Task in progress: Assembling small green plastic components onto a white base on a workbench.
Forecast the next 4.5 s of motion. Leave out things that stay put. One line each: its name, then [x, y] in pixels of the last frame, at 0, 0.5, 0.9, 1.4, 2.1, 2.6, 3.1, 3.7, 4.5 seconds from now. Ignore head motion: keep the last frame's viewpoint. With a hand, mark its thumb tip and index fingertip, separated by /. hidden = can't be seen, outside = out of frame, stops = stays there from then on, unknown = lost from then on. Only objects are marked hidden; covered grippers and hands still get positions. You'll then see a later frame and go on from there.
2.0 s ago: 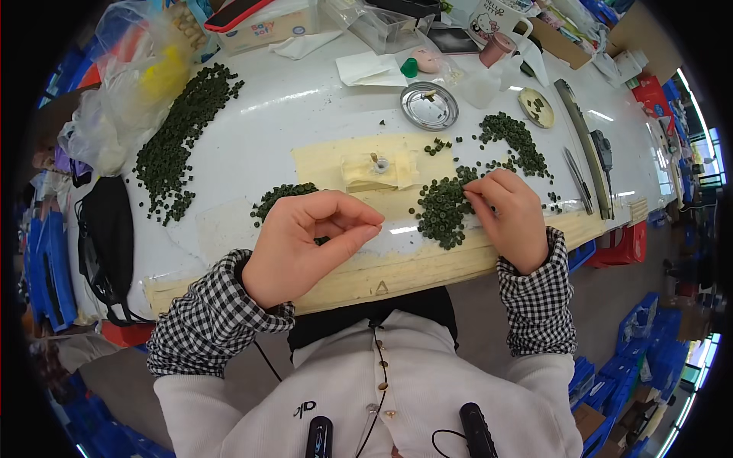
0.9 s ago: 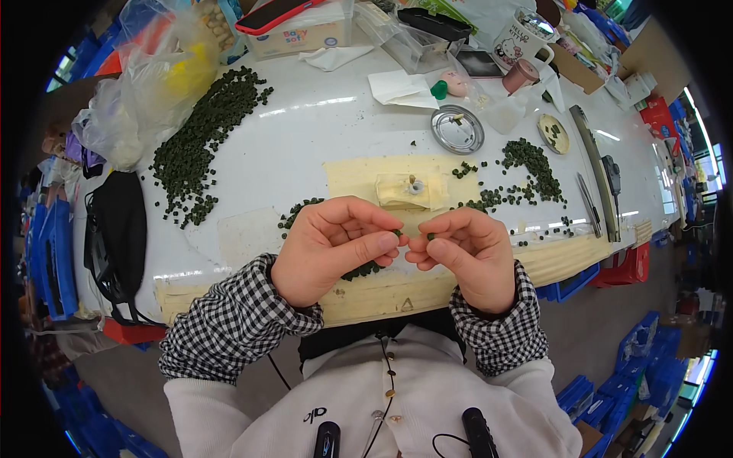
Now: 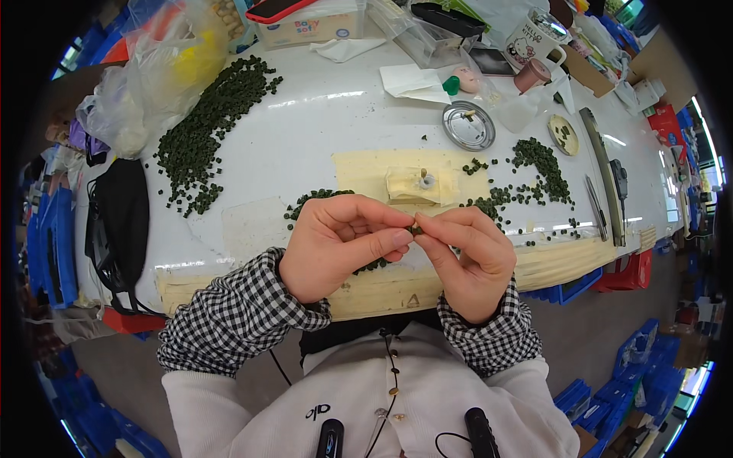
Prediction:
small green plastic piece: [410, 229] [412, 229] [400, 207] [401, 209] [403, 212] [405, 220] [406, 217] [412, 231] [411, 230]
left hand: [395, 239]/[406, 220] [395, 241]/[404, 224] [386, 216]/[395, 199] [384, 223]/[393, 201] [386, 226]/[396, 208] [389, 230]/[398, 213] [390, 230]/[397, 212] [393, 240]/[402, 226] [393, 239]/[403, 224]

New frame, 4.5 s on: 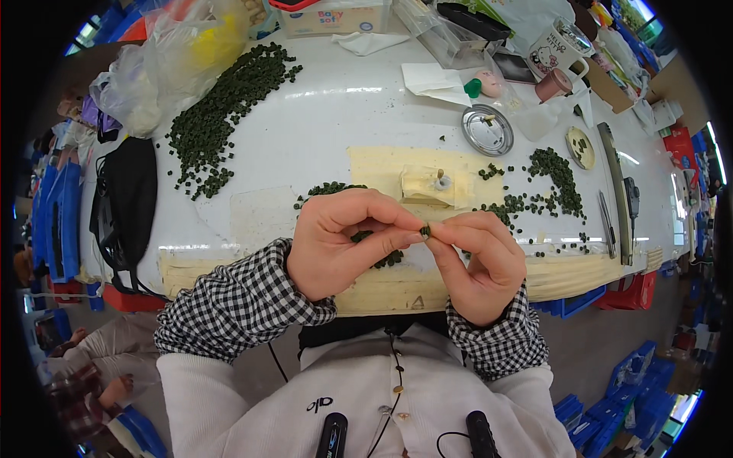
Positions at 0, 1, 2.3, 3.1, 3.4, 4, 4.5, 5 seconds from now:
small green plastic piece: [424, 231] [417, 213] [419, 216] [414, 204] [413, 201] [412, 209] stops
needle applicator with tan handle: [441, 173] [441, 173] [449, 200] [446, 175] [442, 181] stops
left hand: [404, 239]/[416, 224] [398, 226]/[406, 209] [399, 226]/[408, 210] [396, 216]/[402, 202] [394, 215]/[401, 195] [391, 219]/[405, 204] stops
right hand: [431, 243]/[435, 223] [472, 201]/[479, 173] [450, 196]/[451, 189] [463, 177]/[474, 174] [435, 230]/[424, 197] [432, 233]/[416, 203] unknown

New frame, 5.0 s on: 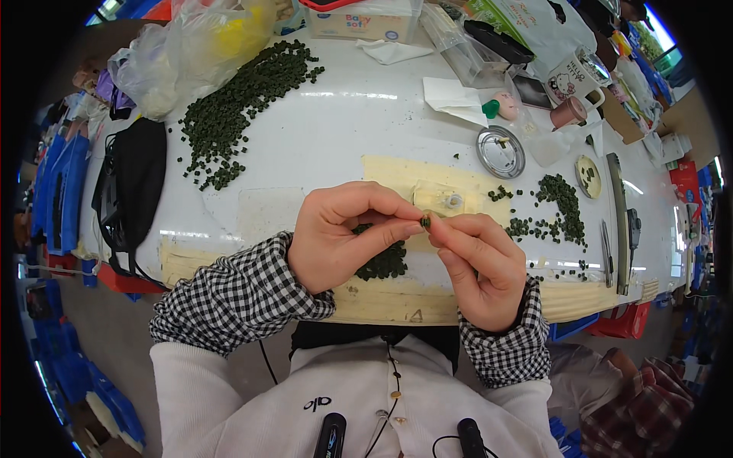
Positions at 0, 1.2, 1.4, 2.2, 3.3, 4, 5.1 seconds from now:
small green plastic piece: [424, 222] [426, 224] [426, 225] [425, 223] [338, 145] stops
right hand: [439, 250]/[431, 217] [440, 254]/[430, 220] [440, 254]/[430, 220] [442, 253]/[433, 220] [488, 251]/[491, 242] [462, 256]/[468, 251] [448, 252]/[441, 225]

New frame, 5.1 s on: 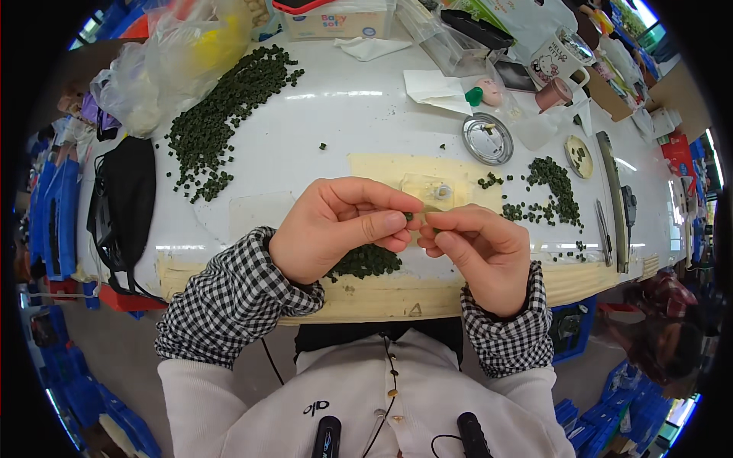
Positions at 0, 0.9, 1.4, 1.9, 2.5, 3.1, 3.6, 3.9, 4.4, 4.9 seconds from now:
small green plastic piece: [409, 216] [416, 232] [421, 236] [414, 216] [415, 213] [411, 215] stops
left hand: [392, 219]/[412, 205] [404, 241]/[408, 222] [404, 245]/[408, 232] [397, 227]/[401, 212] [398, 224]/[402, 208] [392, 226]/[401, 211] stops
right hand: [439, 244]/[430, 217] [436, 240]/[429, 220] [431, 244]/[424, 221] [429, 243]/[420, 211] [431, 245]/[422, 212] [426, 245]/[416, 214] stops

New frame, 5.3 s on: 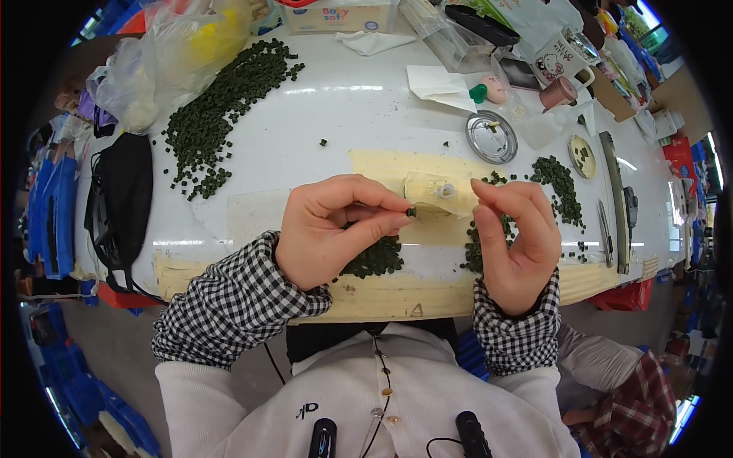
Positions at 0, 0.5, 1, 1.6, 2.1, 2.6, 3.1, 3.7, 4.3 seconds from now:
needle applicator with tan handle: [449, 189] [486, 196] [444, 218] [452, 191] [461, 195] hidden hidden hidden hidden
right hand: [475, 211]/[480, 184] [488, 201]/[503, 185] [446, 214]/[452, 205] [468, 193]/[476, 187] [469, 200]/[468, 176] [429, 239]/[414, 202] stops

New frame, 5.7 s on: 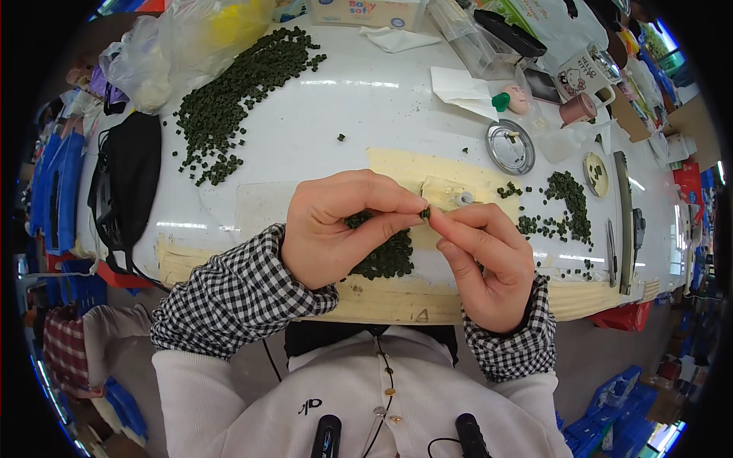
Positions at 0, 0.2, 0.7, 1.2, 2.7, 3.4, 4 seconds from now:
small green plastic piece: [425, 214] [424, 214] [422, 205] [342, 137] stops
small green plastic piece: hidden hidden hidden hidden hidden [438, 205] [437, 222]
left hand: [400, 223]/[416, 205] [400, 223]/[416, 206] [395, 206]/[409, 191] [338, 126]/[336, 119] [392, 222]/[393, 215] [424, 202]/[447, 192] [422, 223]/[433, 207]
right hand: [444, 243]/[433, 208] [445, 245]/[434, 210] [444, 235]/[435, 203] [506, 207]/[507, 181] [481, 255]/[488, 247] [472, 241]/[470, 220] [461, 239]/[464, 220]

